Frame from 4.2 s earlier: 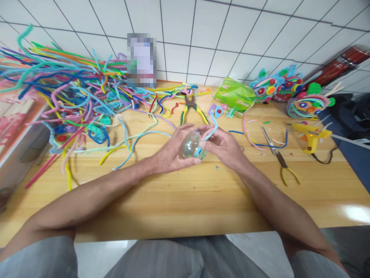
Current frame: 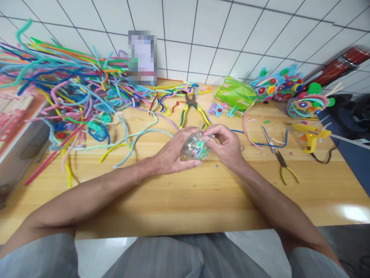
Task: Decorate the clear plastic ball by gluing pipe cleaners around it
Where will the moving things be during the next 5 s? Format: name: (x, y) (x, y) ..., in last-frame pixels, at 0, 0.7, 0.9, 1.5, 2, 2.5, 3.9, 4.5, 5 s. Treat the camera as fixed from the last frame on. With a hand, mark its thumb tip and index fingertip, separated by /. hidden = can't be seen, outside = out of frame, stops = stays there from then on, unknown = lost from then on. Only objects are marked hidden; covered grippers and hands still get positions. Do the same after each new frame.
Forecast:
left hand: (200, 164)/(203, 131) (198, 156)/(198, 131) (198, 152)/(197, 131) (197, 155)/(200, 132) (197, 154)/(200, 134) (196, 151)/(197, 132) (198, 157)/(202, 131) stops
right hand: (200, 138)/(204, 138) (196, 143)/(200, 136) (196, 144)/(199, 137) (197, 144)/(200, 131) (197, 144)/(199, 131) (197, 144)/(195, 144) (198, 140)/(201, 145) (205, 138)/(202, 140) (198, 148)/(199, 147)

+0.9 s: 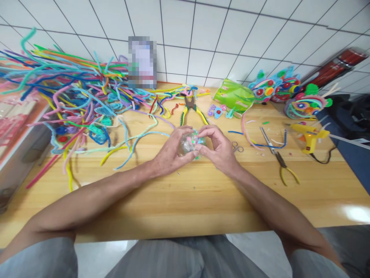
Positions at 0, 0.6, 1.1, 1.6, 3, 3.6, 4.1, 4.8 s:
right hand: (195, 145)/(198, 138) (196, 146)/(199, 133) (196, 146)/(198, 133) (196, 146)/(194, 146) (197, 142)/(200, 146) (204, 140)/(201, 142) (197, 149)/(198, 149) (196, 145)/(199, 146)

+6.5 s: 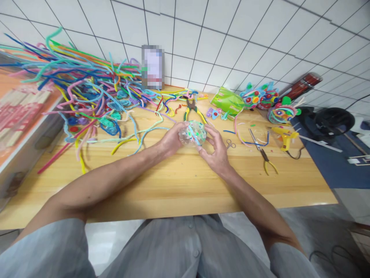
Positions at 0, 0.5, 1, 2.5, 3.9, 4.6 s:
clear plastic ball: (193, 134) (193, 135) (193, 136) (197, 140) (197, 136) (194, 136)
left hand: (190, 123)/(193, 125) (188, 125)/(194, 127) (189, 125)/(191, 128) (201, 147)/(200, 132) (200, 143)/(200, 125) (195, 143)/(198, 126)
right hand: (198, 147)/(203, 128) (199, 148)/(203, 132) (199, 148)/(203, 135) (203, 142)/(204, 144) (257, 145)/(258, 146) (280, 139)/(289, 142)

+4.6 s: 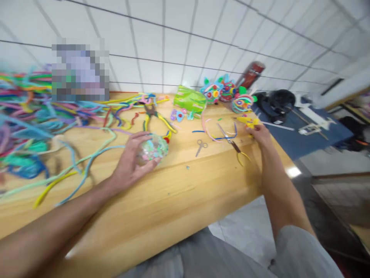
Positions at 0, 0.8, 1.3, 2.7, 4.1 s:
yellow hot glue gun: (249, 122) (179, 140) (179, 142) stops
right hand: (246, 127)/(254, 129) (185, 151)/(186, 150) (184, 151)/(184, 153) (183, 151)/(186, 152) (183, 153)/(191, 155)

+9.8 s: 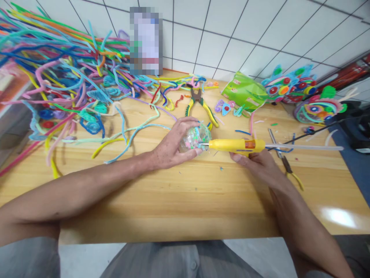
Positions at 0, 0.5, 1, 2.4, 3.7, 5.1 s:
yellow hot glue gun: (238, 145) (336, 140) (324, 153) (317, 156) stops
small metal scissors: hidden (246, 151) (246, 151) (218, 144) (214, 146) (210, 149)
left hand: (200, 153)/(203, 125) (193, 146)/(196, 121) (192, 142)/(196, 122) (198, 147)/(198, 122) (198, 149)/(200, 123) (198, 149)/(201, 124)
right hand: (230, 156)/(234, 160) (319, 144)/(314, 144) (313, 157)/(313, 160) (209, 143)/(209, 144) (208, 144)/(206, 148) (205, 146)/(205, 150)

